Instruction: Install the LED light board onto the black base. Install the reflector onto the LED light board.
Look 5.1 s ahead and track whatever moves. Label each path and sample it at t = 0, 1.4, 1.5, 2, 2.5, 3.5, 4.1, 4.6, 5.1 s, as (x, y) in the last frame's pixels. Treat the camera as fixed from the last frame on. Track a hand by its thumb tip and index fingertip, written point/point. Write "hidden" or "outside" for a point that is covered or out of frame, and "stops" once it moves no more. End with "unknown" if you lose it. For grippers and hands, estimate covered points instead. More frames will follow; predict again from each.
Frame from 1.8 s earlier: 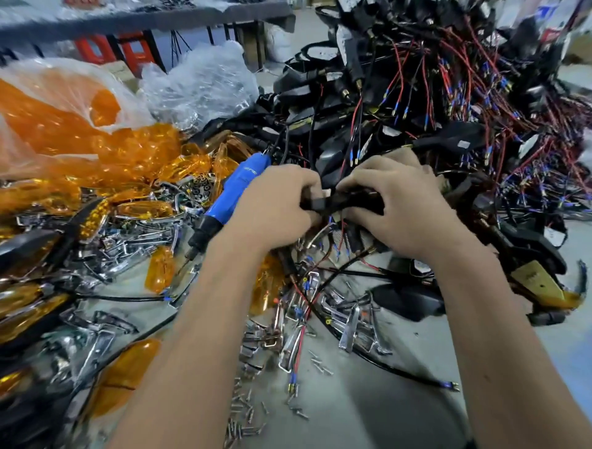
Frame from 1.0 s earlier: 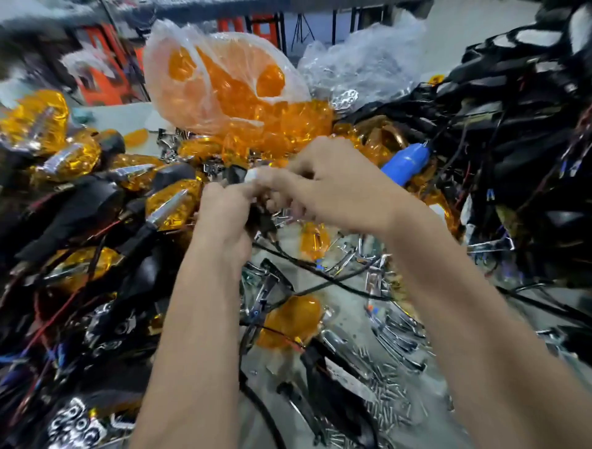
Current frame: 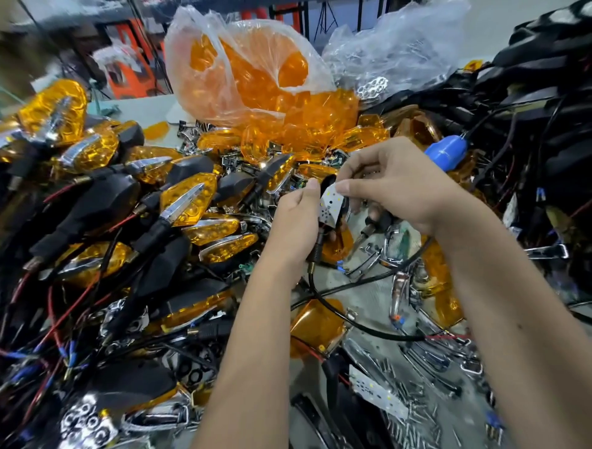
black lamp base with wired LED board: (328, 207) (330, 196) (331, 196) (333, 197) (328, 210) (290, 202) (307, 201) (322, 216) (313, 217)
orange lamp cover with chrome strip: (337, 244) (337, 244) (337, 244) (337, 244) (337, 244) (338, 204) (343, 189) (322, 207) (310, 210)
left hand: (314, 177)/(331, 212) (290, 157)/(357, 209) (291, 158)/(356, 212) (333, 180)/(351, 197) (330, 196)/(345, 166) (282, 193)/(294, 189) (301, 194)/(317, 185) (310, 198)/(325, 197) (298, 195)/(318, 191)
right hand: (336, 187)/(342, 191) (337, 160)/(324, 165) (336, 160)/(326, 166) (339, 161)/(329, 167) (324, 180)/(317, 175) (342, 200)/(364, 200) (338, 146)/(326, 166) (324, 153)/(325, 173) (303, 181)/(302, 178)

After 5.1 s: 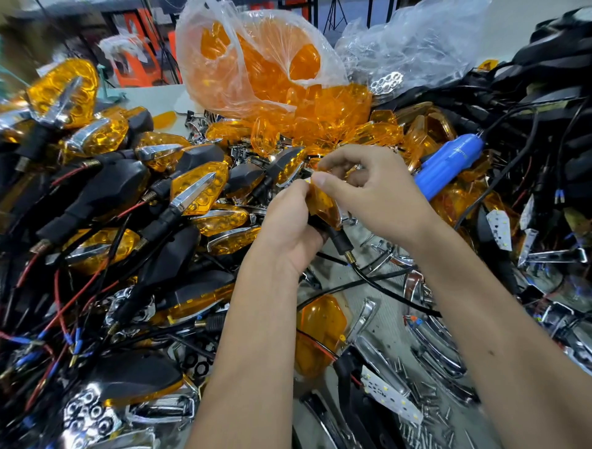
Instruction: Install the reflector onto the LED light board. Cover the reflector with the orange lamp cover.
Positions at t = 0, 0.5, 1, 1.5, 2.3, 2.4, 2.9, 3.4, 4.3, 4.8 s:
black lamp base with wired LED board: (324, 211) (324, 208) (319, 206) (320, 206) (318, 201) (317, 200) (320, 200) (312, 195) (318, 193) (318, 192)
orange lamp cover with chrome strip: (323, 203) (323, 193) (318, 189) (319, 193) (311, 189) (309, 185) (317, 185) (314, 171) (355, 164) (358, 163)
left hand: (309, 188)/(330, 184) (312, 183)/(331, 181) (307, 182)/(323, 178) (311, 188)/(326, 184) (285, 153)/(339, 167) (288, 153)/(336, 165) (277, 143)/(335, 165) (279, 145)/(329, 171) (303, 160)/(332, 164) (307, 162)/(320, 153)
right hand: (316, 173)/(315, 171) (327, 165)/(318, 168) (315, 195)/(307, 161) (314, 199)/(317, 174) (311, 202)/(304, 161) (309, 199)/(303, 159) (321, 190)/(316, 163) (315, 188)/(319, 167) (313, 172)/(319, 179) (318, 181)/(330, 187)

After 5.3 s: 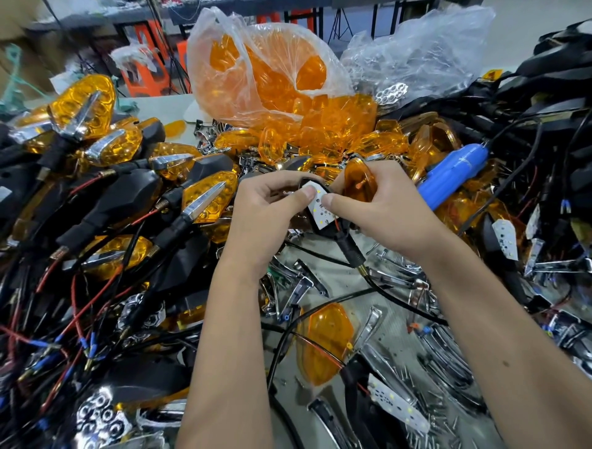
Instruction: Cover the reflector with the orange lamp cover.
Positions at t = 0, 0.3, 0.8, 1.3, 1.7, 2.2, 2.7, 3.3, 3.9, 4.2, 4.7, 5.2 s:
black lamp base with wired LED board: (322, 207) (322, 208) (325, 214) (326, 220) (324, 221) (324, 226) (326, 224) (328, 221) (329, 214) (337, 211) stops
orange lamp cover with chrome strip: (359, 181) (358, 183) (354, 188) (356, 182) (358, 183) (336, 205) (324, 214) (321, 214) (327, 206) (333, 205) stops
left hand: (309, 190)/(322, 181) (309, 191)/(323, 184) (312, 195)/(319, 192) (308, 201)/(317, 197) (309, 205)/(317, 202) (308, 202)/(316, 201) (314, 198)/(318, 202) (311, 192)/(314, 196) (314, 186)/(309, 188) (297, 176)/(313, 183) (319, 182)/(321, 192) (315, 179)/(319, 191)
right hand: (323, 195)/(335, 204) (321, 198)/(336, 207) (320, 204)/(336, 211) (317, 189)/(332, 202) (333, 170)/(339, 184) (310, 190)/(321, 162) (314, 185)/(317, 184) (303, 193)/(317, 204) (318, 170)/(308, 208) (321, 173)/(324, 202) (325, 175)/(315, 205) (325, 177)/(314, 211)

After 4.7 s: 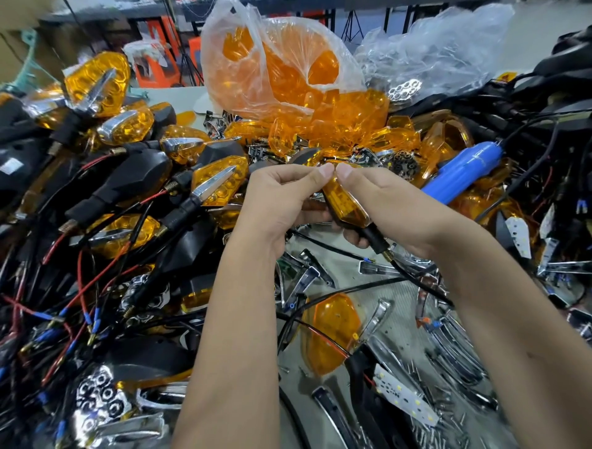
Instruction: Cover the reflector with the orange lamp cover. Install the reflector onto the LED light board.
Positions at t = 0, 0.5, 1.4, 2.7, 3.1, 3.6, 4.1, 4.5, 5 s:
black lamp base with wired LED board: (347, 206) (345, 203) (348, 192) (336, 202) (336, 206) (304, 199) (314, 203) (322, 205) (329, 206)
orange lamp cover with chrome strip: (345, 198) (346, 193) (349, 172) (378, 176) (370, 176) (372, 209) stops
chrome multi-hole reflector: hidden hidden hidden hidden hidden hidden hidden (381, 150) (366, 173)
left hand: (330, 171)/(331, 181) (326, 167)/(329, 180) (322, 153)/(332, 152) (323, 185)/(339, 180) (326, 185)/(344, 187) (291, 187)/(309, 181) (305, 187)/(323, 186) (317, 192)/(335, 189) (328, 189)/(345, 183)
right hand: (337, 163)/(324, 195) (336, 164)/(323, 201) (340, 169)/(329, 179) (342, 192)/(349, 200) (337, 190)/(353, 207) (296, 150)/(275, 149) (278, 154)/(274, 150) (382, 138)/(382, 148) (366, 162)/(365, 159)

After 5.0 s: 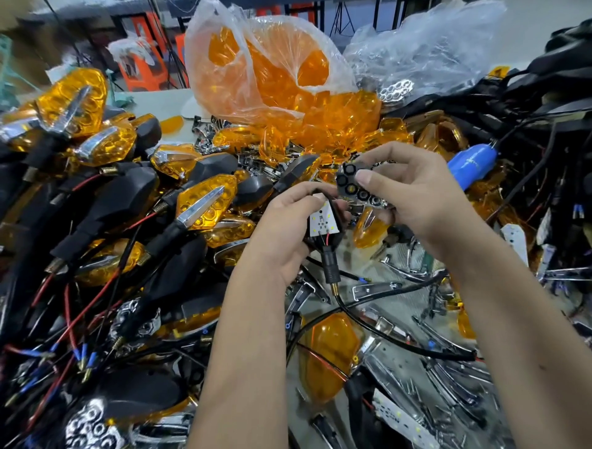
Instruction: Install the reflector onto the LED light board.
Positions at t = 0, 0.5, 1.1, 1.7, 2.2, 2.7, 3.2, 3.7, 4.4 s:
black lamp base with wired LED board: (323, 219) (327, 217) (323, 221) (325, 224) (326, 230) (329, 230) (331, 204) (337, 197) (338, 197)
chrome multi-hole reflector: (359, 185) (368, 162) (388, 172) (351, 195) (326, 222) (327, 221) (325, 195) (333, 191) (333, 194)
left hand: (320, 201)/(338, 196) (326, 197)/(346, 186) (319, 202)/(340, 187) (320, 206)/(340, 194) (316, 203)/(332, 197) (311, 206)/(324, 192) (310, 181)/(326, 168) (320, 182)/(329, 173) (324, 180)/(332, 168)
right hand: (359, 174)/(358, 170) (375, 168)/(375, 151) (400, 136)/(391, 160) (345, 185)/(346, 155) (317, 219)/(310, 185) (318, 221)/(310, 182) (331, 194)/(325, 207) (338, 191)/(327, 195) (337, 201)/(328, 189)

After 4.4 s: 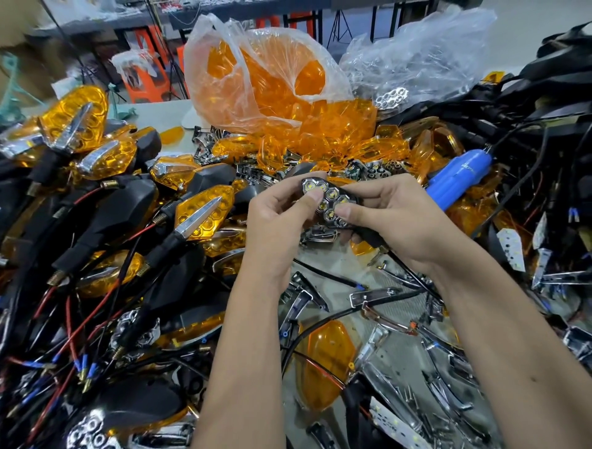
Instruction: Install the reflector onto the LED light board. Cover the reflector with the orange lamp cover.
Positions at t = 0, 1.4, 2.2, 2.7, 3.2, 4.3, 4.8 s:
black lamp base with wired LED board: (333, 206) (292, 213) (295, 213) (312, 225) (307, 228) (316, 224) (300, 219)
orange lamp cover with chrome strip: (362, 246) (353, 231) (306, 217) (314, 214) (303, 218) (308, 215) (295, 230)
chrome multi-hole reflector: (328, 203) (292, 211) (279, 189) (297, 200) hidden hidden hidden
left hand: (319, 189)/(327, 177) (292, 190)/(298, 186) (294, 188)/(301, 181) (309, 202)/(322, 193) (303, 206)/(316, 203) (258, 158)/(304, 191) unknown
right hand: (333, 209)/(323, 198) (337, 232)/(362, 218) (304, 207)/(328, 201) (317, 184)/(334, 222) (300, 201)/(326, 221) (295, 217)/(320, 204) (278, 240)/(304, 226)

